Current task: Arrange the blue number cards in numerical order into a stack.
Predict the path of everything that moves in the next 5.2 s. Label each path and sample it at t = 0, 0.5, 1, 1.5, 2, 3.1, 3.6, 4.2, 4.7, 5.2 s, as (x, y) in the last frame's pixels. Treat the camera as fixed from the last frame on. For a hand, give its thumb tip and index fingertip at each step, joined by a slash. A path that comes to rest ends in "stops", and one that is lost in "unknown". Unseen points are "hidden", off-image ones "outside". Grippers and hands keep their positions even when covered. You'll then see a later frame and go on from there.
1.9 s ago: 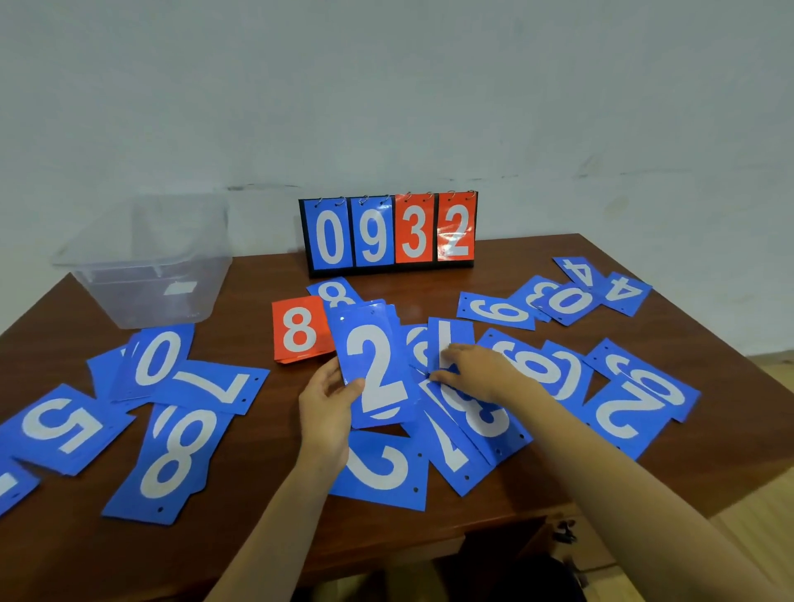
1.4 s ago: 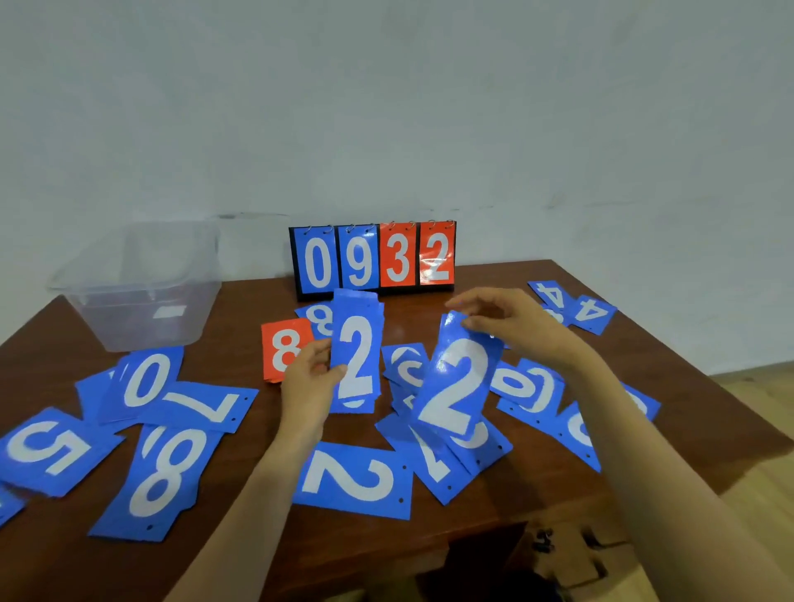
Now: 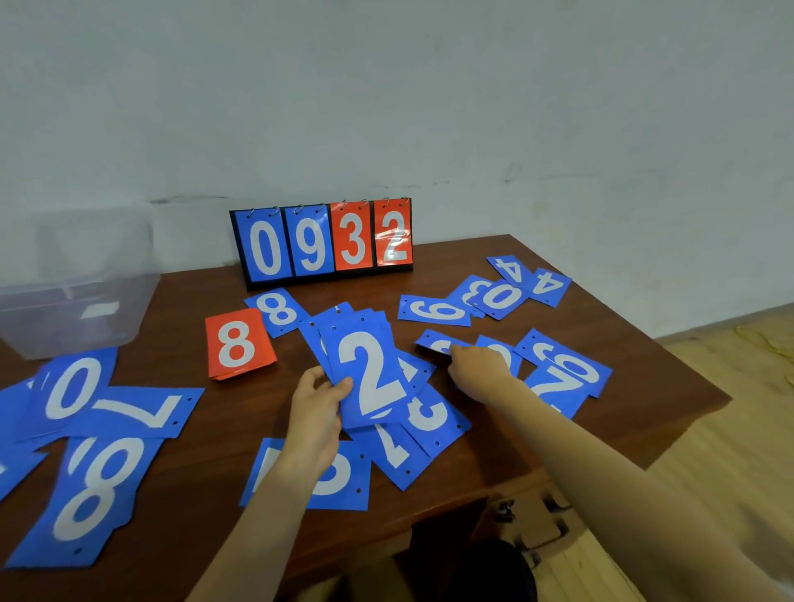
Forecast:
stack of blue number cards: (360, 366) (358, 365) (396, 368) (391, 358) (389, 363) (367, 338) (393, 353) (442, 364) (459, 379) (426, 368)
blue card 6/7: (443, 348) (420, 348) (401, 368) (396, 358) (393, 363) (368, 330) hidden hidden hidden hidden
blue card 0/1: (500, 357) (500, 357) (500, 357) (488, 371) (474, 366) (406, 351) (405, 365) (446, 369) (466, 383) (433, 373)
blue card 2/3: (555, 389) (555, 389) (555, 389) (555, 389) (555, 389) (555, 389) (555, 389) (555, 389) (568, 423) (580, 406)
left hand: (352, 374)/(343, 364) (353, 372)/(345, 362) (392, 381)/(401, 365) (383, 373)/(382, 362) (379, 378)/(377, 367) (359, 362)/(350, 344) (376, 366)/(371, 345) (427, 375)/(424, 362) (446, 387)/(443, 375) (416, 382)/(409, 367)
right hand: (455, 355)/(458, 354) (439, 343)/(442, 346) (413, 357)/(424, 330) (459, 389)/(480, 349) (462, 372)/(468, 333) (432, 325)/(434, 317) (436, 326)/(424, 300) (487, 341)/(503, 320) (522, 466)/(538, 411) (578, 379)/(574, 357)

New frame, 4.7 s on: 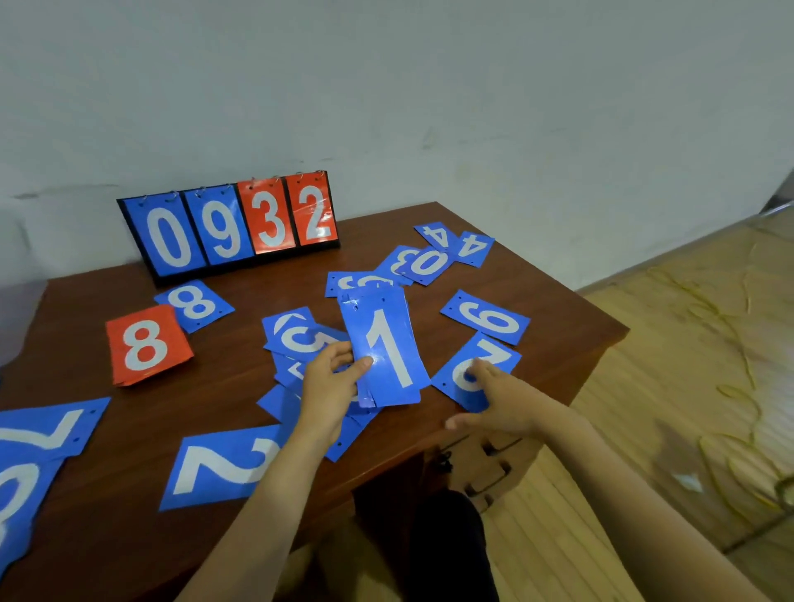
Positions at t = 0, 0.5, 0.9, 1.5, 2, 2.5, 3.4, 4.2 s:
stack of blue number cards: (382, 346) (347, 340) (347, 344) (380, 359) (363, 336) (376, 344) (330, 303) (279, 293)
blue card 0/1: (386, 349) (351, 344) (348, 349) hidden hidden hidden hidden hidden
blue card 2/3: (475, 371) (460, 367) (334, 381) (311, 370) (348, 316) (378, 352) hidden hidden
blue card 6/5: (486, 317) (486, 317) (486, 317) (486, 317) (478, 318) (466, 385) (332, 300) (279, 289)
blue card 6/7: (357, 283) (357, 283) (357, 283) (357, 283) (357, 283) (357, 283) (357, 283) (337, 279)
left hand: (370, 356)/(366, 345) (338, 356)/(330, 342) (345, 365)/(336, 348) (362, 363)/(351, 348) (351, 349)/(346, 337) (363, 355)/(359, 343) (322, 316)/(317, 307) (269, 298)/(261, 294)
right hand: (450, 418)/(464, 366) (485, 329)/(482, 309) (424, 316)/(433, 317) (392, 331)/(412, 314) (446, 328)/(463, 308) (473, 409)/(460, 386) (377, 275)/(386, 273) (337, 294)/(344, 286)

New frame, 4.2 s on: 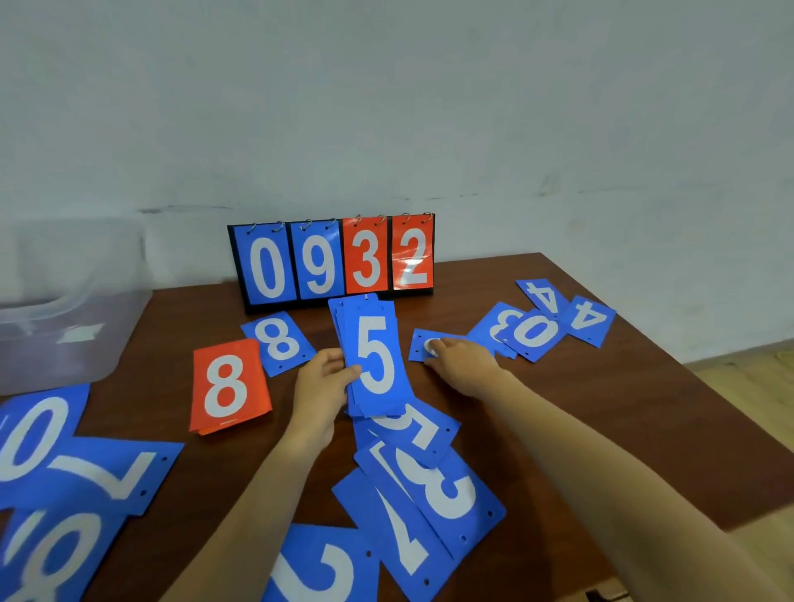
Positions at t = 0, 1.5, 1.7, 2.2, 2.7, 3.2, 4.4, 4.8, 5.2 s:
stack of blue number cards: (372, 355) (453, 338) (455, 337) (447, 352) (495, 404) (413, 351) (436, 365) (480, 416) (405, 386)
blue card 6/7: (437, 346) (471, 336) (472, 333) (470, 361) hidden hidden hidden hidden hidden
blue card 0/1: (535, 333) (539, 327) (533, 332) (527, 383) (506, 416) (418, 356) (442, 372) hidden hidden
blue card 3/4: (501, 326) (501, 326) (501, 326) (501, 326) (503, 325) (505, 324) (488, 395) (479, 402) (407, 381)
left hand: (361, 360)/(354, 353) (440, 340)/(429, 318) (443, 339)/(427, 315) (429, 357)/(424, 327) (477, 412)/(466, 371) (397, 355)/(384, 332) (424, 384)/(415, 345) (456, 424)/(446, 374) (386, 388)/(371, 360)
right hand: (429, 355)/(435, 344) (502, 346)/(525, 320) (509, 346)/(526, 338) (564, 335)/(549, 329) (520, 345)/(519, 347) (494, 358)/(508, 323) (517, 345)/(531, 339) (496, 345)/(517, 328) (478, 376)/(498, 334)

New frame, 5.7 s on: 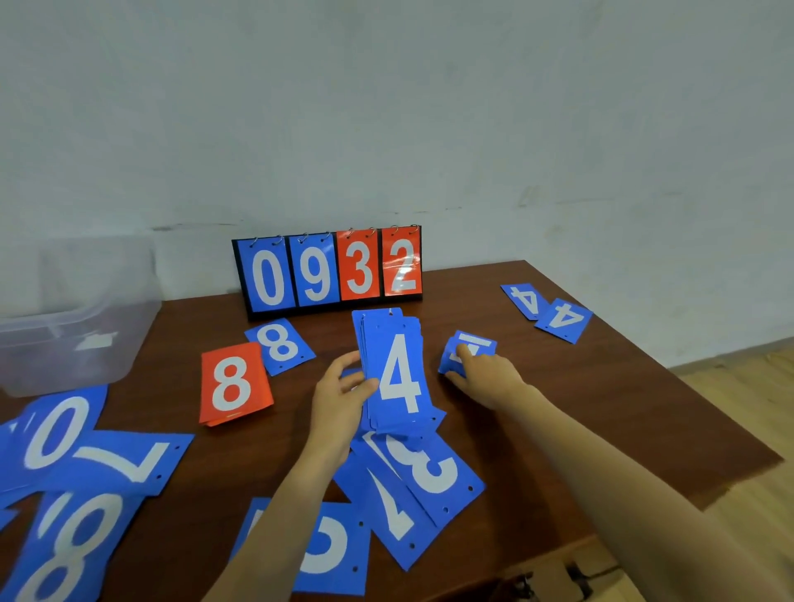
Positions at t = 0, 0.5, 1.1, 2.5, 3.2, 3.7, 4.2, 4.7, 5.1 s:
stack of blue number cards: (395, 372) (395, 377) (448, 388) (395, 366) (435, 369) (456, 381) (475, 348) (478, 329) (475, 349)
blue card 7/6: (469, 351) (505, 377) (458, 398) (397, 372) (444, 351) hidden hidden hidden hidden
blue card 2/1: hidden (466, 368) hidden (481, 356) (451, 414) (465, 389) (479, 355) (480, 335) (477, 356)
blue card 4/5: (564, 319) (564, 319) (564, 319) (564, 319) (564, 319) (564, 319) (564, 319) (556, 318) (539, 358)
left hand: (377, 376)/(364, 354) (377, 380)/(368, 352) (429, 393)/(420, 358) (379, 367)/(371, 340) (419, 382)/(416, 350) (446, 393)/(438, 360) (460, 350)/(454, 329) (464, 329)/(455, 311) (458, 351)/(449, 330)
right hand: (449, 372)/(459, 349) (505, 355)/(498, 349) (467, 340)/(476, 329) (491, 359)/(490, 343) (466, 372)/(464, 358) (479, 325)/(487, 323) (524, 342)/(540, 322) (537, 329)/(550, 331) (546, 368)/(537, 341)

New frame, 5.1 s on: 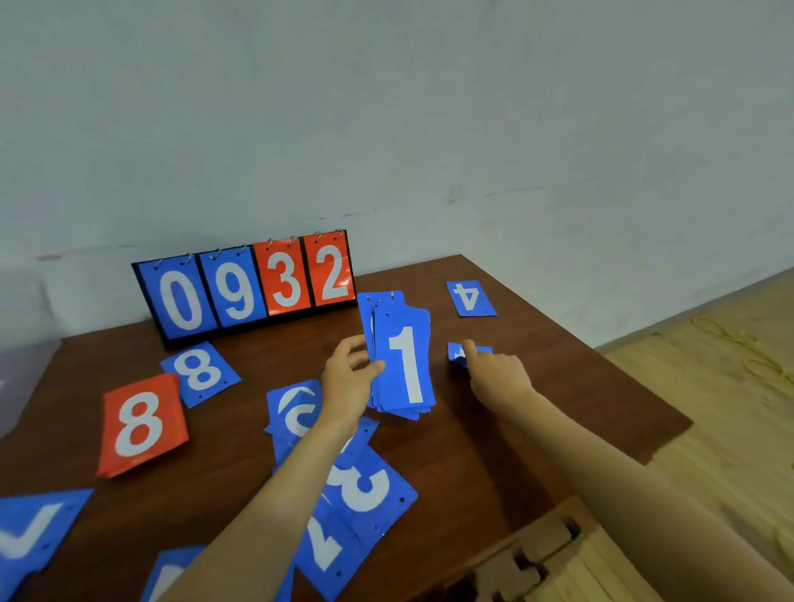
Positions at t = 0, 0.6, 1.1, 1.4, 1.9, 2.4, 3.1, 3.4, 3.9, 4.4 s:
stack of blue number cards: (399, 354) (369, 365) (391, 358) (397, 332) (393, 321) (348, 350) (262, 411) (255, 442) (240, 466) (182, 499)
blue card 4/5: (469, 354) (387, 394) (400, 366) (400, 335) (396, 321) (349, 357) hidden hidden hidden hidden
blue card 4/3: (470, 298) (470, 298) (470, 298) (470, 298) (456, 295) (402, 376) (281, 479) (242, 503) (215, 503) (158, 531)
left hand: (382, 358)/(372, 337) (355, 377)/(346, 345) (378, 365)/(368, 336) (385, 336)/(372, 319) (383, 322)/(371, 308) (332, 354)/(327, 331) (255, 437)/(238, 394) (235, 464)/(222, 412) (209, 484)/(194, 446) (166, 524)/(139, 489)
right hand: (477, 363)/(467, 336) (400, 354)/(418, 328) (409, 329)/(428, 301) (448, 340)/(465, 312) (446, 310)/(461, 306) (425, 387)/(413, 382) (307, 383)/(305, 363) (252, 392)/(261, 366) (261, 443)/(280, 421) (318, 493)/(343, 463)

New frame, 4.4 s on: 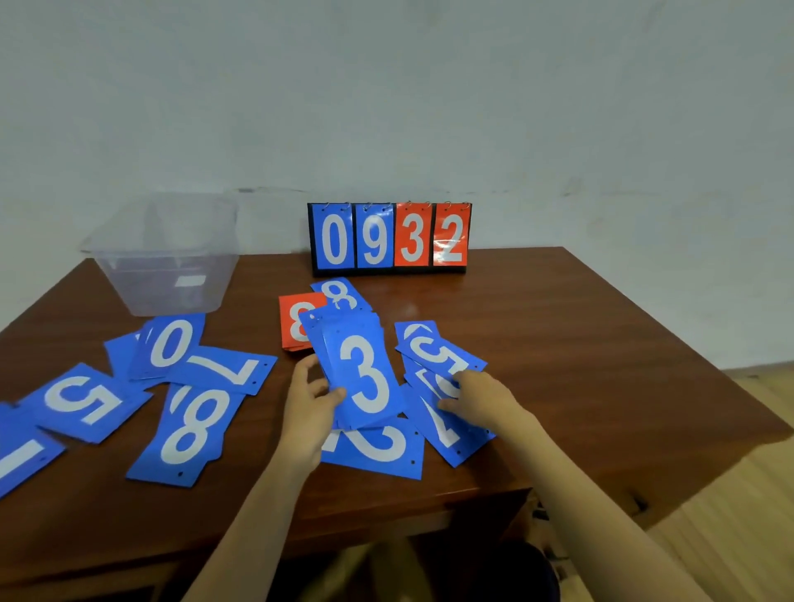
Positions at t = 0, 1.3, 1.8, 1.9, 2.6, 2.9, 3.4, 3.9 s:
stack of blue number cards: (356, 369) (389, 334) (383, 354) (375, 354) (377, 364) (373, 358) (381, 356) (386, 357)
blue card 4/3: (363, 372) (396, 324) hidden hidden hidden hidden hidden hidden
blue card 5/4: (440, 356) (416, 385) (393, 364) (382, 364) (383, 374) (379, 369) hidden hidden
blue card 3/2: (449, 391) (449, 391) (449, 391) (449, 391) (466, 378) (449, 361) (410, 372) (405, 360)
left hand: (347, 382)/(328, 355) (384, 363)/(369, 324) (376, 367)/(360, 334) (364, 366)/(346, 337) (365, 376)/(347, 348) (364, 371)/(344, 339) (389, 379)/(373, 339) (382, 374)/(358, 343)
right hand: (440, 398)/(457, 385) (421, 323)/(418, 311) (441, 306)/(454, 274) (455, 355)/(466, 330) (478, 371)/(476, 365) (473, 352)/(449, 333) (402, 365)/(391, 353) (401, 360)/(424, 322)

